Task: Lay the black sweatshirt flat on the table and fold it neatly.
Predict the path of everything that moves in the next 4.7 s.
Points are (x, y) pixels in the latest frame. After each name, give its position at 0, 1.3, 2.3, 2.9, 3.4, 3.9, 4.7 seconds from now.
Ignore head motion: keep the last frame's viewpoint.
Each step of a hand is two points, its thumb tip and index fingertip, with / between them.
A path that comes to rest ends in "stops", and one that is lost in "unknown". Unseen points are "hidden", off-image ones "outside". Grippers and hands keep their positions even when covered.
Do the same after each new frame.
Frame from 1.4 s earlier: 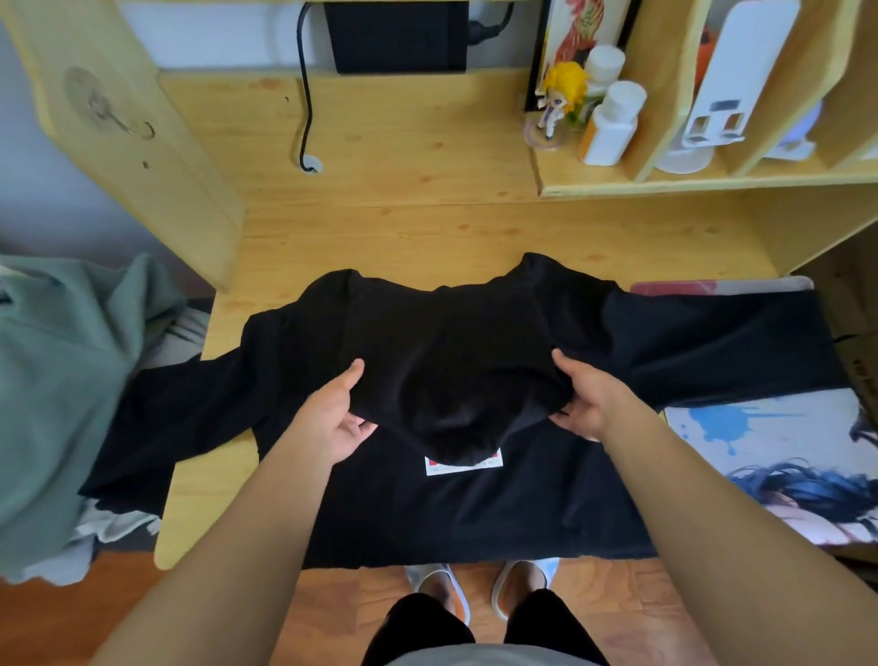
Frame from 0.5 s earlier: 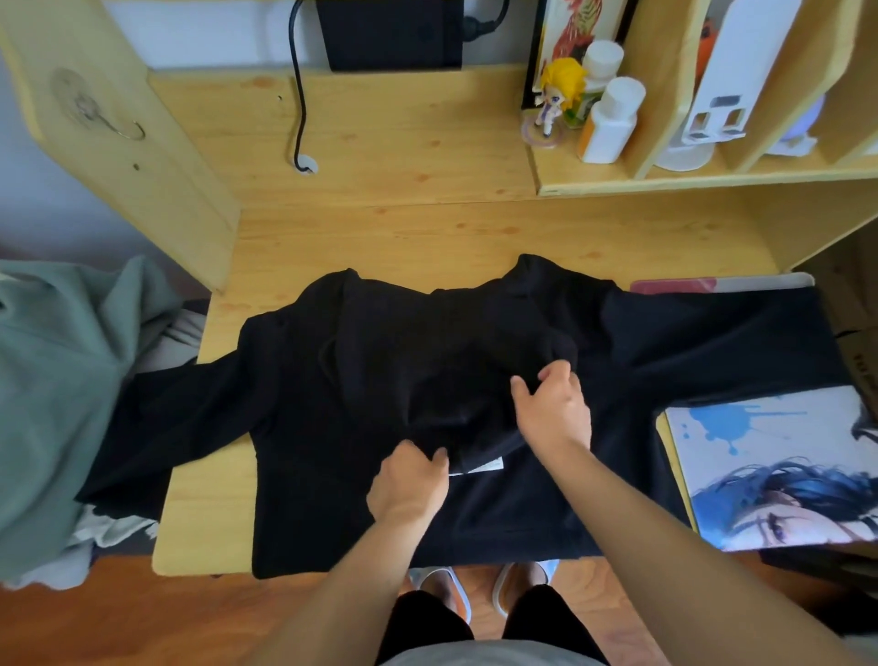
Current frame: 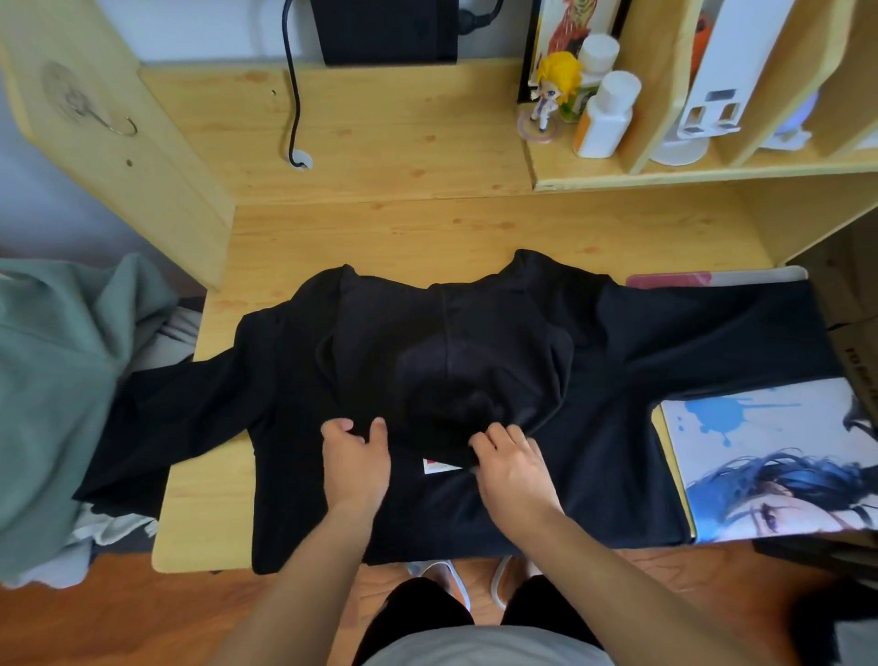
black hooded sweatshirt: (446, 405) (459, 406) (475, 419) (453, 423) (466, 424) (463, 424) (453, 420)
left hand: (379, 417)/(354, 424) (570, 425)/(555, 373) (454, 394)/(470, 406) (528, 512)/(520, 516) (442, 538)/(438, 552) (363, 556)/(360, 564) (439, 467)/(430, 435)
right hand: (474, 480)/(474, 448) (807, 395)/(802, 390) (653, 527)/(619, 464) (661, 354)/(682, 335) (661, 356)/(638, 307) (613, 305)/(615, 274) (615, 437)/(643, 391)

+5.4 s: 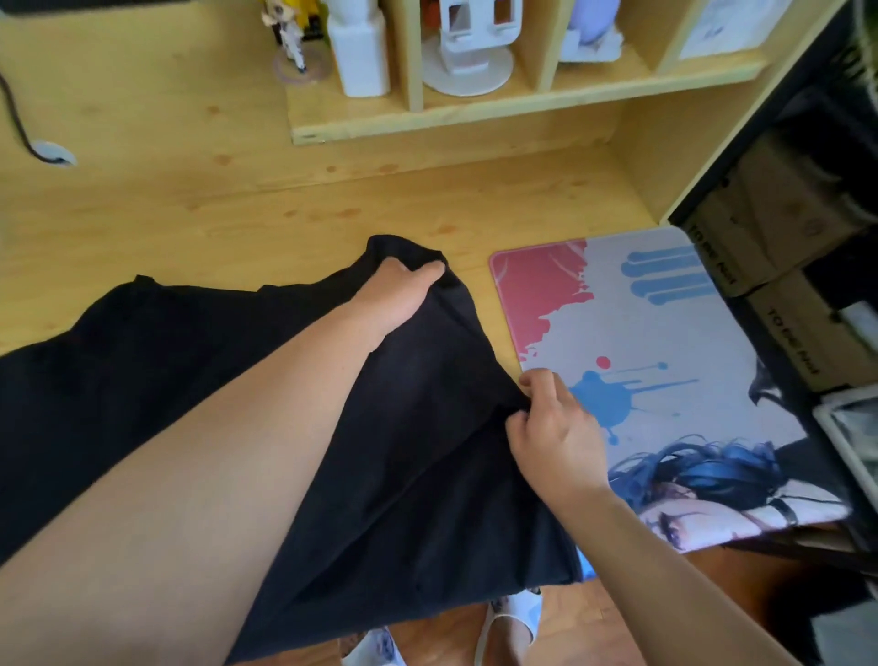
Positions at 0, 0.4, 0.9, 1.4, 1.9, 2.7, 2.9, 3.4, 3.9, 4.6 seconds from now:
black hooded sweatshirt: (295, 439) (296, 438) (265, 440) (265, 454) (310, 409) (296, 395) (280, 402) (153, 456) (277, 397) (192, 385)
left hand: (445, 254)/(429, 291) (446, 257)/(453, 238) (389, 454)/(376, 394) (256, 518)/(230, 465) (251, 359)/(231, 321) outside outside outside (88, 432)/(33, 369) (21, 358)/(1, 375)
right hand: (528, 417)/(527, 392) (532, 417)/(532, 392) (506, 351)/(495, 321) (370, 382)/(389, 329) (346, 306)/(362, 262) (228, 410)/(242, 353) (227, 408)/(238, 353) (141, 420)/(189, 357) (399, 286)/(404, 322) (211, 240)/(209, 227)

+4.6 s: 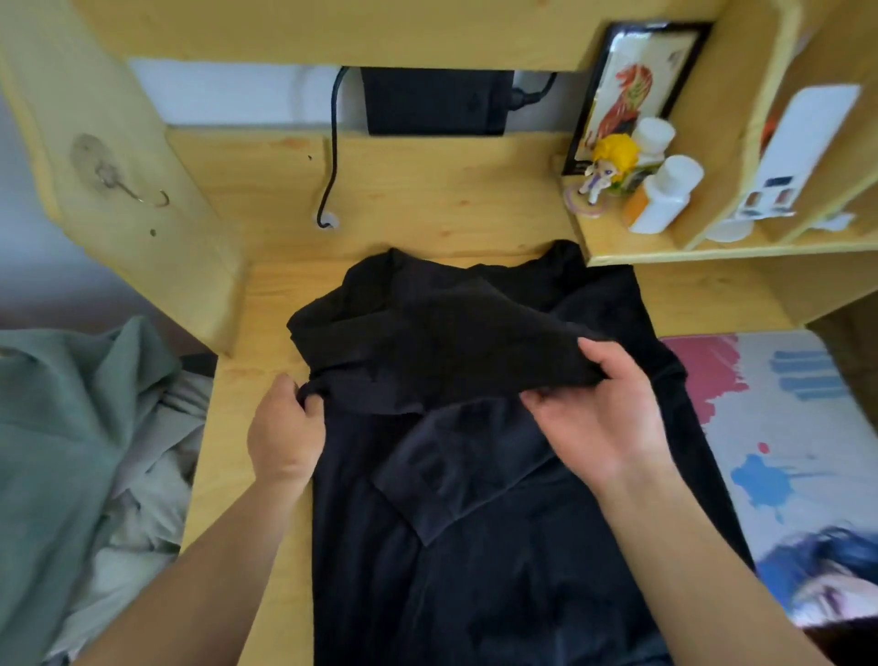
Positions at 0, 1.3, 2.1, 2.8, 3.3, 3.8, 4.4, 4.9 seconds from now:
left hand: (307, 394)/(299, 408) (380, 302)/(372, 274) (298, 438)/(318, 413) (350, 446)/(357, 429) (349, 453)/(358, 435) (347, 462)/(350, 444) (390, 379)/(377, 355) (349, 303)/(318, 317)
right hand: (574, 352)/(553, 335) (658, 494)/(636, 467) (693, 562)/(672, 534) (667, 506)/(678, 525) (654, 529)/(677, 535) (681, 579)/(687, 572) (525, 451)/(540, 411) (537, 415)/(546, 406)

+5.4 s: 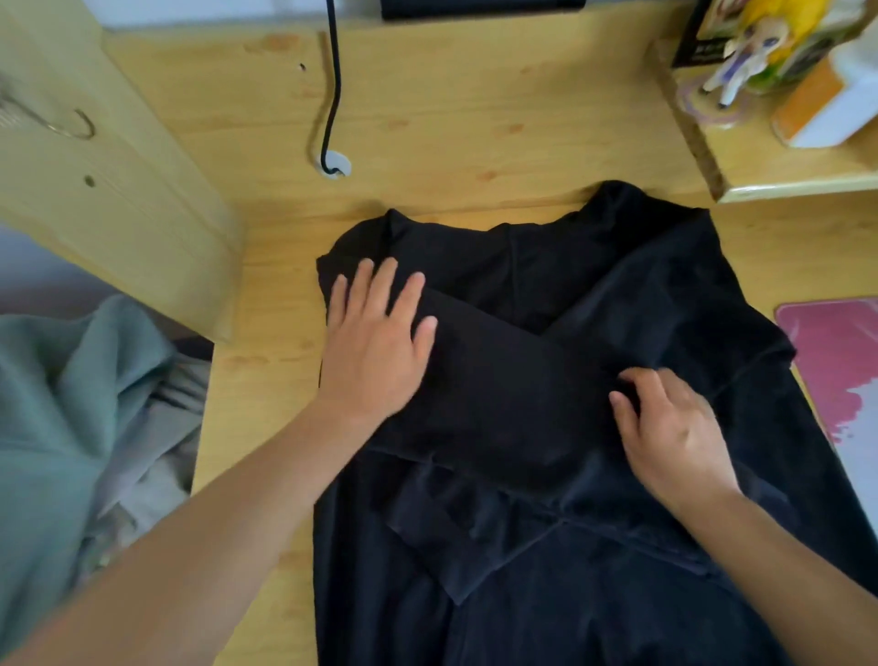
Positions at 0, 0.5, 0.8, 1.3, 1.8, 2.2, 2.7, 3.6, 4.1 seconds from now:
black hooded sweatshirt: (562, 446) (520, 466) (529, 473) (562, 501) (566, 509) (522, 485) (510, 494) (553, 475) (524, 486)
left hand: (419, 320)/(405, 282) (424, 344)/(406, 295) (462, 554)/(434, 486) (464, 634)/(436, 573) (415, 577)/(374, 513) (378, 408)/(336, 355) (402, 537)/(363, 482) outside outside
right hand: (624, 391)/(634, 380) (652, 436)/(680, 383) (678, 487)/(689, 426) (683, 491)/(693, 428) (752, 608)/(767, 533) outside (631, 466)/(645, 399) outside (834, 658)/(833, 651)

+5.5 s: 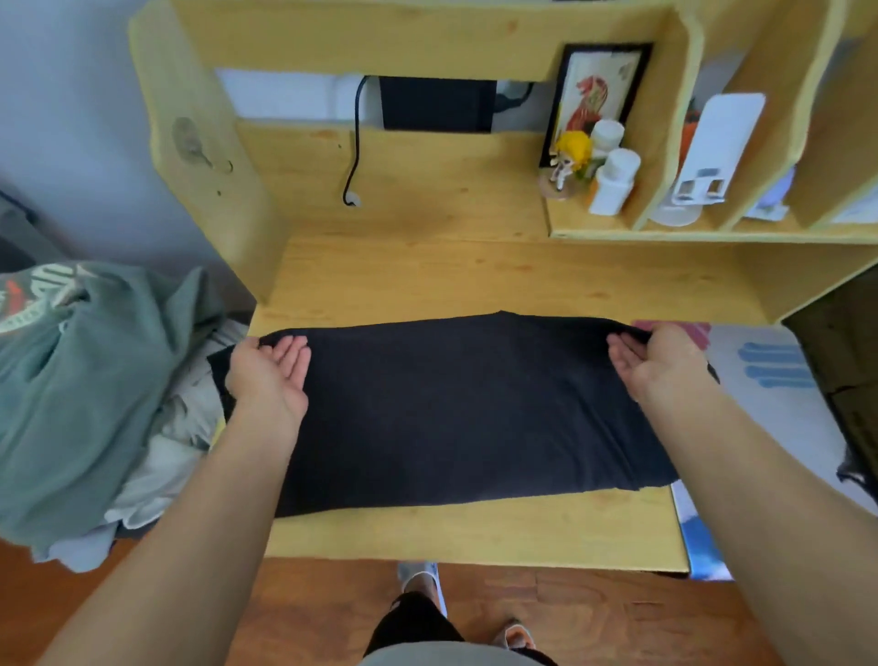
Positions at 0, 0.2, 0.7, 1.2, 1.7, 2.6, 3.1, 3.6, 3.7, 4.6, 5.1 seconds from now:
black hooded sweatshirt: (466, 412) (455, 421) (461, 428) (452, 426) (446, 418) (429, 405) (431, 411) (431, 402) (433, 398) (431, 391) (436, 412)
left hand: (264, 343)/(279, 338) (369, 361)/(359, 337) (363, 360)/(355, 335) (315, 355)/(308, 354) (290, 336)/(283, 346) (470, 385)/(464, 354) (482, 328)/(475, 301) (493, 315)/(494, 301) (536, 348)/(533, 321) (536, 389)/(519, 357) (533, 422)/(519, 383)
right hand: (643, 330)/(635, 326) (567, 352)/(579, 347) (539, 354)/(544, 348) (507, 349)/(521, 340) (482, 325)/(485, 324) (489, 311)/(499, 303) (585, 338)/(597, 329) (591, 310)/(601, 311) (592, 303)/(600, 307) (548, 359)/(552, 331) (567, 403)/(575, 376)

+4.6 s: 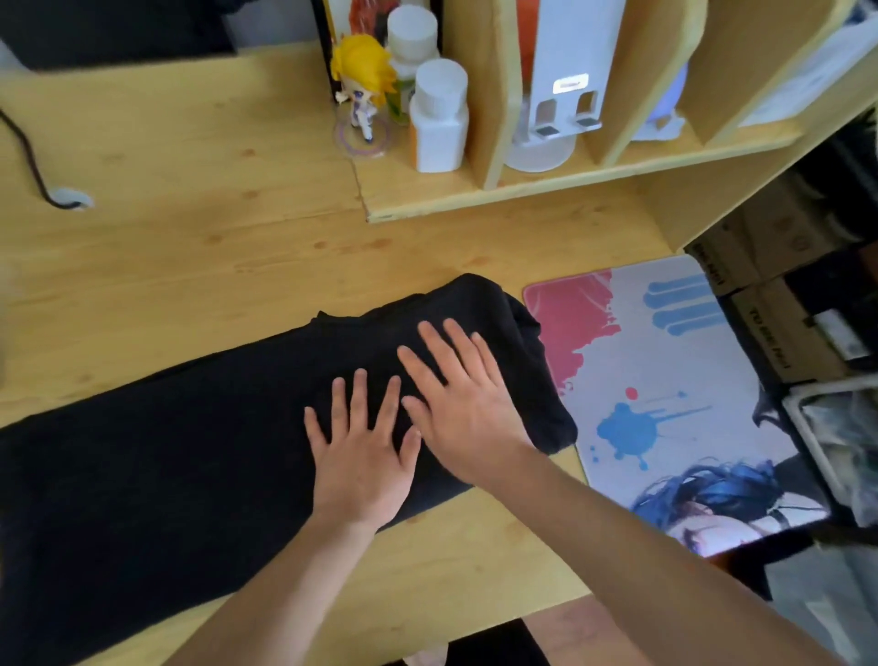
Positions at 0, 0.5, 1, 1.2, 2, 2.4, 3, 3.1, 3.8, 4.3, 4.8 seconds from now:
black hooded sweatshirt: (281, 453) (295, 476) (318, 530) (306, 518) (335, 508) (317, 513) (298, 506) (297, 506) (290, 505) (254, 524) (296, 507)
left hand: (412, 423)/(388, 377) (417, 468)/(394, 413) (357, 395)/(355, 392) (353, 371)/(346, 380) (105, 452)/(98, 432) (45, 433)/(33, 450) (224, 473)/(217, 423) (197, 466)/(191, 416) (28, 650)/outside outside (418, 561)/(408, 547)
right hand: (416, 389)/(416, 344) (456, 428)/(464, 382) (465, 395)/(473, 369) (487, 370)/(492, 367) (311, 424)/(303, 376) (331, 390)/(323, 398) (254, 451)/(263, 401) (257, 503)/(288, 443) (202, 525)/(235, 462) (259, 587)/(289, 515) (444, 413)/(392, 422)

